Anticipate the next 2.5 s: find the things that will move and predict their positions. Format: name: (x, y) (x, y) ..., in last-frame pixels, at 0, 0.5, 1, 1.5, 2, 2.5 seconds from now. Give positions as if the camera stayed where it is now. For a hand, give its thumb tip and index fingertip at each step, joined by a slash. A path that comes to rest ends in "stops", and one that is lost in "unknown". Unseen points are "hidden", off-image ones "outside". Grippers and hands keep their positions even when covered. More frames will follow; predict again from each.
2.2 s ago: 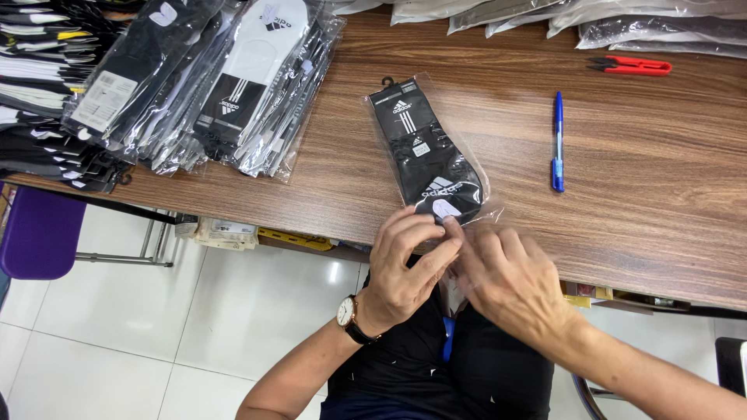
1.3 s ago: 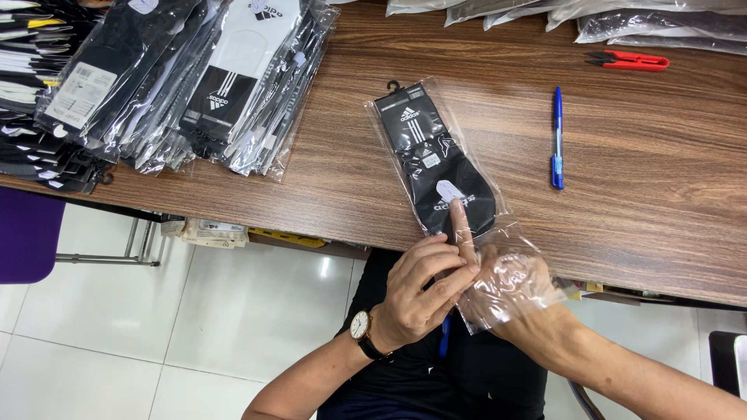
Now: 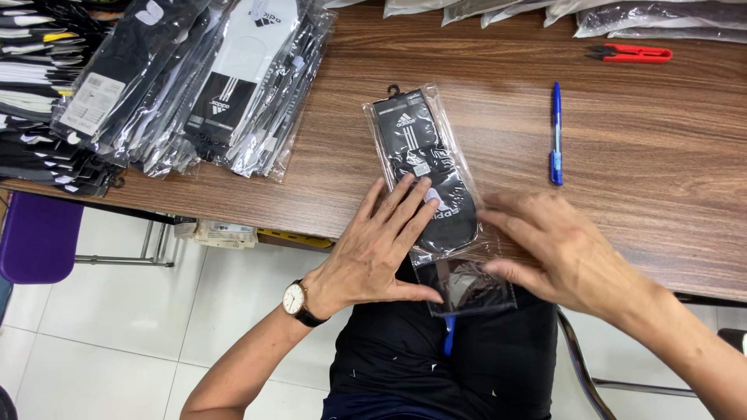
black socks in clear bag: (430, 187) (432, 216) (463, 201) (462, 209) (461, 255) (383, 134)
white rounded paper label: (432, 197) (439, 228) hidden hidden hidden hidden
left hand: (440, 305)/(434, 200) (432, 271)/(448, 247) (430, 210)/(434, 186) (442, 211)/(447, 191) (422, 237)/(437, 222) (345, 173)/(355, 132)
right hand: (487, 274)/(481, 209) (481, 301)/(455, 236) (517, 213)/(514, 178) (483, 216)/(475, 197) (511, 243)/(507, 234) (547, 236)/(543, 124)

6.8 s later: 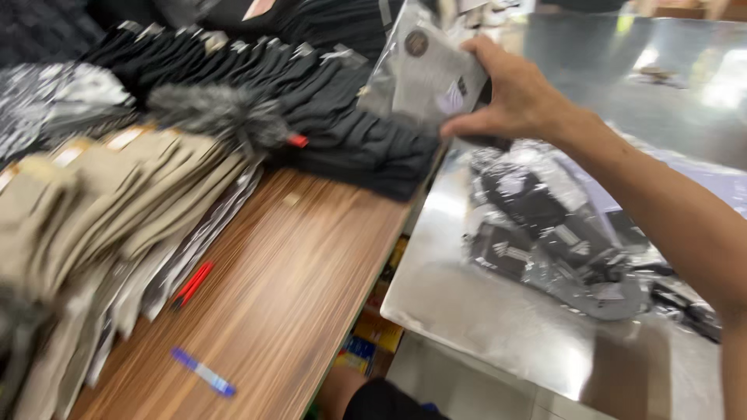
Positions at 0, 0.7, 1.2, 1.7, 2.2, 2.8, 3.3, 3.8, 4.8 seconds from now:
grey socks in clear bag: (430, 79) outside outside outside outside (254, 405) outside outside outside
white paper label with scribbles: (451, 99) outside outside outside outside outside outside outside outside
right hand: (452, 134)/(459, 58) (247, 403)/(236, 392) (244, 371)/(245, 369) (233, 353)/(227, 374) (238, 340)/(247, 351) (237, 332)/(240, 356) outside/(212, 418) outside outside

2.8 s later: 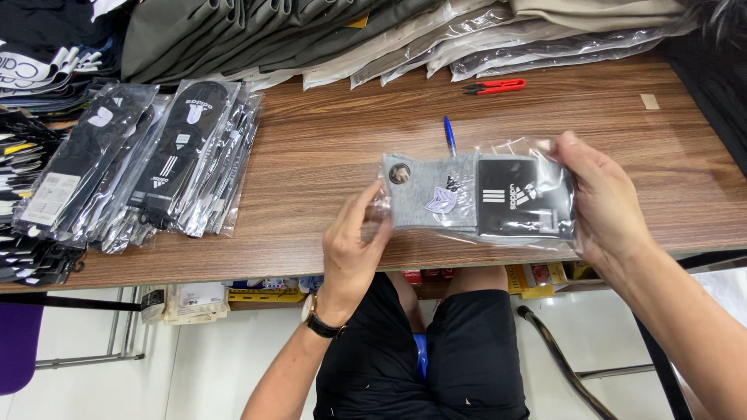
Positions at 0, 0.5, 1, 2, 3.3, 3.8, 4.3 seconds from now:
grey socks in clear bag: (479, 196) (438, 214) (288, 273) (331, 238) (302, 180) (299, 175) (299, 175)
small piece of card: (649, 102) (649, 102) (649, 102) (649, 102) (649, 102) (644, 121) (550, 237)
white paper label with scribbles: (441, 202) (397, 235) (334, 282) (207, 376) hidden hidden hidden
left hand: (395, 220)/(380, 179) (288, 260)/(293, 248) (235, 348)/(249, 335) (222, 364)/(185, 352) (267, 225)/(277, 213) (316, 267)/(301, 229) (458, 225)/(450, 170)
right hand: (569, 136)/(540, 155) (482, 218)/(478, 170) (237, 309)/(179, 260) (326, 262)/(323, 240) (524, 173)/(529, 147) (636, 150)/(645, 121) (566, 265)/(551, 232)

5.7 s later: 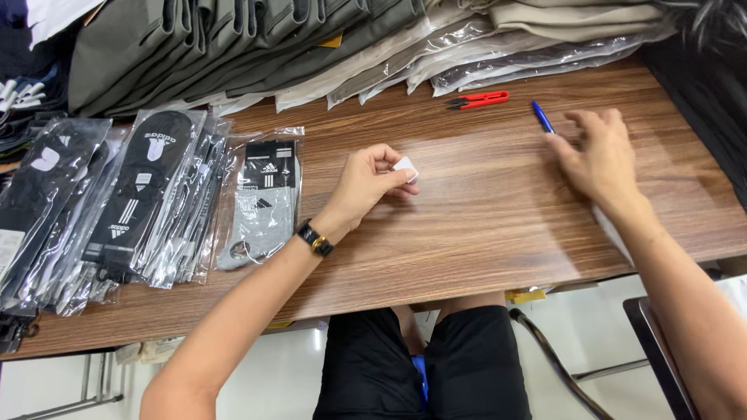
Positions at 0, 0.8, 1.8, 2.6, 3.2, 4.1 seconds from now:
red thread snips: (480, 100) (480, 100) (480, 100) (480, 100) (460, 120) (425, 142)
small piece of card: (405, 169) (392, 143) (392, 136) (398, 141) (386, 141) (388, 136)
left hand: (409, 170)/(409, 168) (396, 156)/(402, 155) (397, 163)/(401, 154) (396, 157)/(400, 145) (394, 156)/(399, 141) (393, 156)/(398, 150)
right hand: (545, 139)/(562, 120) (412, 161)/(408, 148) (408, 159)/(406, 150) (413, 164)/(413, 146) (454, 124)/(462, 109) (418, 144)/(413, 150)

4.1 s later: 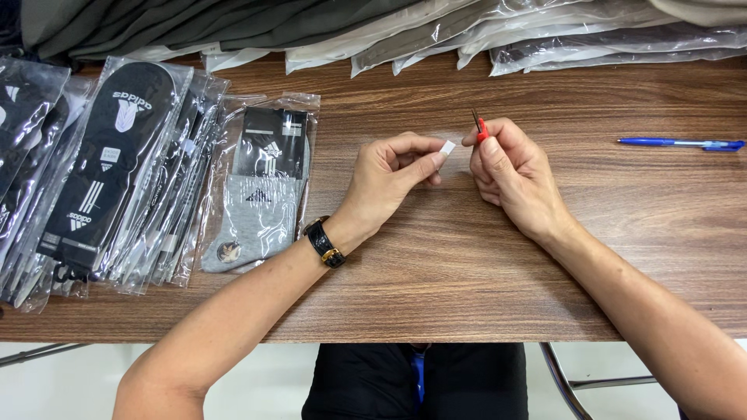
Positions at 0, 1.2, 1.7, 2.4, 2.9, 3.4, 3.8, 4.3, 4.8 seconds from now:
red thread snips: (483, 135) (474, 167) (466, 169) (463, 161) stops
left hand: (440, 159)/(448, 149) (432, 147)/(433, 143) (427, 146)/(428, 141) (429, 147)/(429, 143) (437, 155)/(443, 145) (437, 155)/(443, 152) stops
right hand: (479, 147)/(469, 151) (480, 160)/(453, 170) (469, 164)/(452, 180) (467, 163)/(447, 176) (465, 166)/(449, 179) (464, 165)/(449, 180) (466, 166)/(446, 178) (467, 166)/(446, 179) (470, 166)/(467, 188)

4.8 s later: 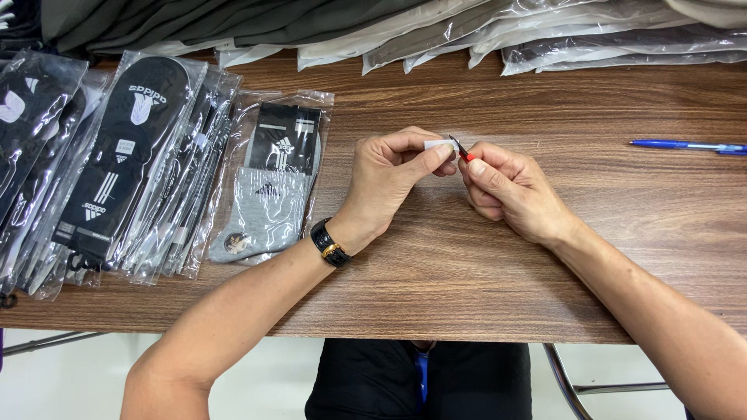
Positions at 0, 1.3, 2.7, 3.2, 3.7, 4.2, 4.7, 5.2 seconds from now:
red thread snips: (468, 157) (469, 162) (575, 132) (532, 166) (502, 187) (507, 194) (492, 188) (484, 194)
small piece of card: (440, 145) (442, 155) (345, 67) (454, 171) (462, 178) (471, 185) (453, 170) (456, 177)
left hand: (443, 152)/(450, 149) (446, 161)/(452, 160) (354, 59)/(343, 70) (449, 176)/(462, 158) (453, 181)/(462, 173) (464, 203)/(477, 177) (445, 181)/(452, 172) (449, 187)/(455, 177)
right hand: (476, 161)/(472, 184) (476, 165)/(469, 186) (525, 151)/(525, 124) (514, 178)/(505, 176) (491, 196)/(489, 200) (477, 201)/(478, 199) (484, 198)/(471, 194) (476, 204)/(459, 203)

